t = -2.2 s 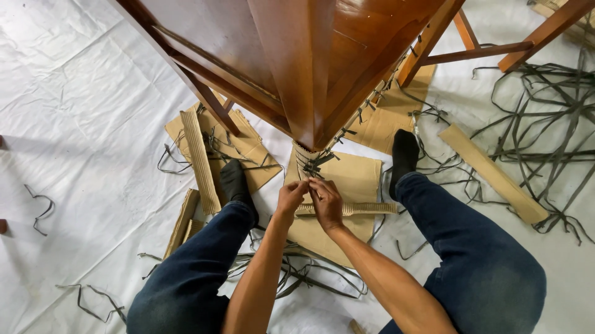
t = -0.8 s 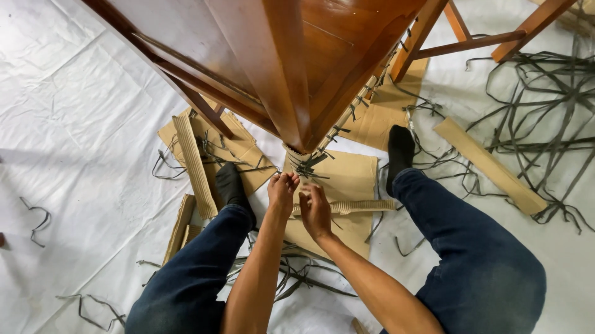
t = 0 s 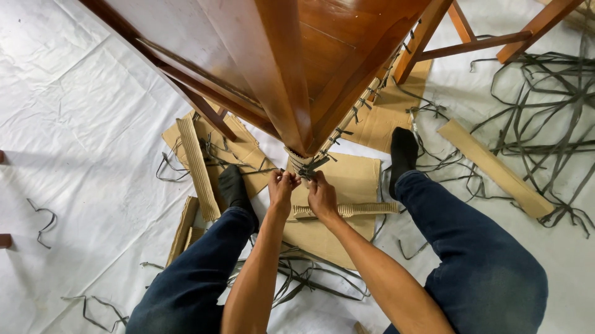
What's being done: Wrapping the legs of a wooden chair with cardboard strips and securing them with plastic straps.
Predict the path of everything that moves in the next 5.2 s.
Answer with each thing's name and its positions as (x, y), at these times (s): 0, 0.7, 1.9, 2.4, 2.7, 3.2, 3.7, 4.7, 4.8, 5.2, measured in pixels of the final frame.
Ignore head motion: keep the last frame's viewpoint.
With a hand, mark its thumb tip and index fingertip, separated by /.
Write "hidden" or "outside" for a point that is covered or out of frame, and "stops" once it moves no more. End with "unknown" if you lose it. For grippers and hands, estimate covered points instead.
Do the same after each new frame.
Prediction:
dark plastic strap: (301, 175) (308, 179) (309, 181) (309, 179) (311, 178) (308, 179) (309, 165) stops
left hand: (285, 171)/(284, 173) (303, 180)/(303, 182) (307, 182)/(307, 186) (305, 183)/(303, 181) (307, 183)/(308, 182) (301, 179)/(300, 180) (322, 224)/(320, 212) (326, 236)/(328, 223) (325, 236)/(327, 224) (320, 236)/(322, 224)
right hand: (310, 182)/(309, 181) (314, 181)/(312, 184) (312, 183)/(311, 186) (313, 180)/(311, 183) (312, 179)/(310, 185) (318, 180)/(315, 184) (356, 203)/(356, 201) (438, 146)/(436, 124) (421, 165)/(428, 143) (414, 178)/(414, 174)

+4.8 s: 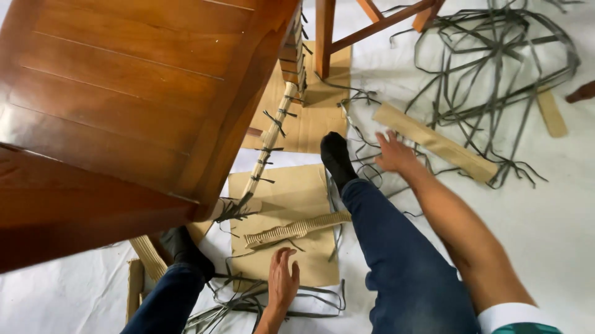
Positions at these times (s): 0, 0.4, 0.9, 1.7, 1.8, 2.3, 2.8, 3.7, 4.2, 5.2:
dark plastic strap: (374, 170) (370, 166) (327, 155) (291, 214) (273, 209) (259, 206) (255, 215) (251, 228) (248, 221) (258, 214)
left hand: (295, 263)/(294, 250) (291, 264)/(289, 251) (272, 264)/(268, 253) (233, 214)/(229, 203) (228, 201)/(224, 185) (234, 199)/(237, 199) (245, 221)/(250, 219) (260, 236)/(263, 237) (246, 224)/(249, 215) (248, 212)/(249, 212)
right hand: (376, 157)/(378, 131) (375, 170)/(375, 165) (344, 159)/(341, 161) (295, 174)/(298, 181) (274, 174)/(278, 178) (261, 182)/(264, 184) (270, 217)/(267, 215) (260, 222)/(251, 220) (262, 221)/(256, 220) (266, 214)/(270, 216)

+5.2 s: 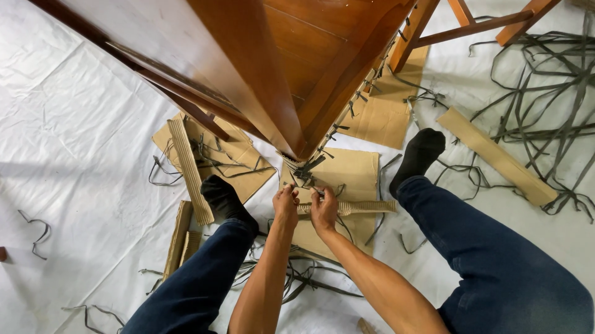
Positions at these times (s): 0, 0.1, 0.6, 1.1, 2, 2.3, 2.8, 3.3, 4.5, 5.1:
left hand: (289, 185)/(289, 186) (286, 182)/(285, 183) (282, 181)/(284, 182) (284, 176)/(284, 177) (301, 185)/(302, 188) (301, 186)/(300, 190) (302, 186)/(296, 189) (300, 189)/(297, 188) (294, 184)/(294, 186) (299, 201)/(297, 191)
right hand: (312, 189)/(315, 191) (316, 187)/(317, 188) (313, 185)/(316, 177) (313, 181)/(314, 186) (307, 193)/(301, 198) (304, 191)/(302, 198) (305, 189)/(304, 193) (307, 186)/(305, 189) (312, 187)/(309, 191) (352, 200)/(353, 200)

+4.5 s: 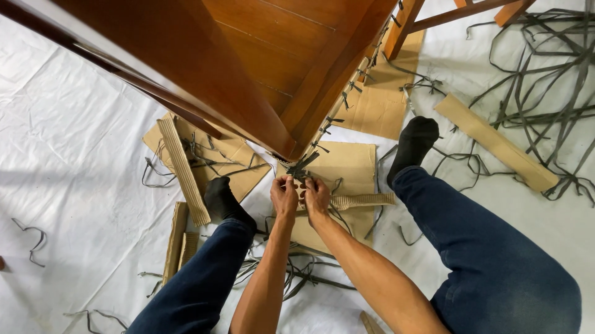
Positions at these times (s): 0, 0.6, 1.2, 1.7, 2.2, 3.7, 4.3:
dark plastic strap: hidden (322, 221) (319, 207) (317, 201) (313, 178) (298, 186) (296, 191)
left hand: (290, 177)/(290, 179) (296, 193)/(294, 183) (312, 211)/(316, 204) (309, 207)/(312, 203) (282, 185)/(286, 174) (279, 195)/(287, 194) (286, 198)/(293, 198)
right hand: (309, 179)/(306, 183) (350, 190)/(351, 191) (329, 205)/(332, 204) (321, 185)/(320, 188) (322, 177)/(319, 175) (307, 191)/(303, 186) (298, 182)/(298, 184)

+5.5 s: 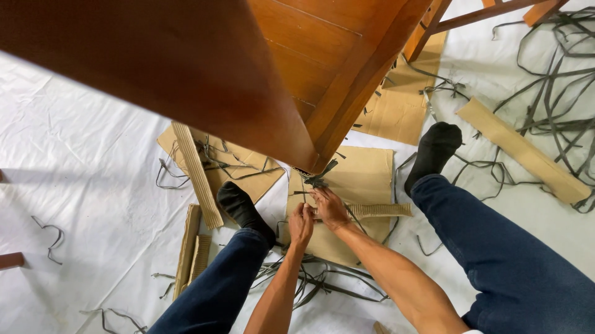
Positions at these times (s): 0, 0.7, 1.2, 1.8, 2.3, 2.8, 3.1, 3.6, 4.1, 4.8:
dark plastic strap: (311, 204) (307, 197) (314, 191) (312, 189) (314, 191) (316, 191) (316, 187) (315, 187) (318, 189) (316, 194)
left hand: (307, 204)/(315, 212) (296, 196)/(302, 199) (307, 194)/(305, 192) (305, 194)/(303, 198) (311, 193)/(312, 196) (293, 186)/(291, 189) (291, 185)/(288, 187) (293, 185)/(291, 186) (308, 189)/(304, 192) (305, 192)/(304, 197)
right hand: (312, 195)/(306, 191) (310, 199)/(305, 195) (308, 198)/(309, 192) (310, 197)/(312, 192) (313, 200)/(314, 196) (327, 188)/(326, 192) (331, 183)/(330, 184) (319, 189)/(320, 188) (318, 189)/(316, 192) (312, 195)/(307, 199)

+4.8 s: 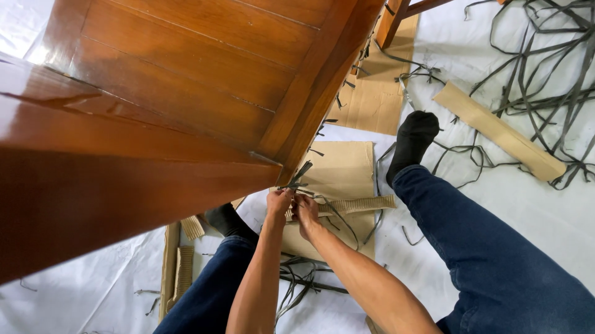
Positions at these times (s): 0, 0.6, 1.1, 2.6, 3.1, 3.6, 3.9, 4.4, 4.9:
glossy wooden chair: (184, 109) (184, 109) (184, 109) (184, 109) (184, 109) (184, 109) (184, 109) (213, 29) (220, 26)
dark plastic strap: (297, 194) (297, 192) (298, 191) (295, 189) (281, 205) stops
left hand: (290, 191)/(289, 195) (293, 191)/(291, 196) (292, 191)/(291, 194) (285, 192)/(282, 191) (363, 246)/(372, 247) outside outside outside outside
right hand: (296, 194)/(291, 199) (302, 188)/(300, 192) (301, 188)/(300, 190) (306, 185)/(303, 188) (341, 127)/(341, 126) (350, 73)/(348, 68) (316, 63)/(310, 74) (315, 88)/(309, 73) (337, 80)/(325, 69)

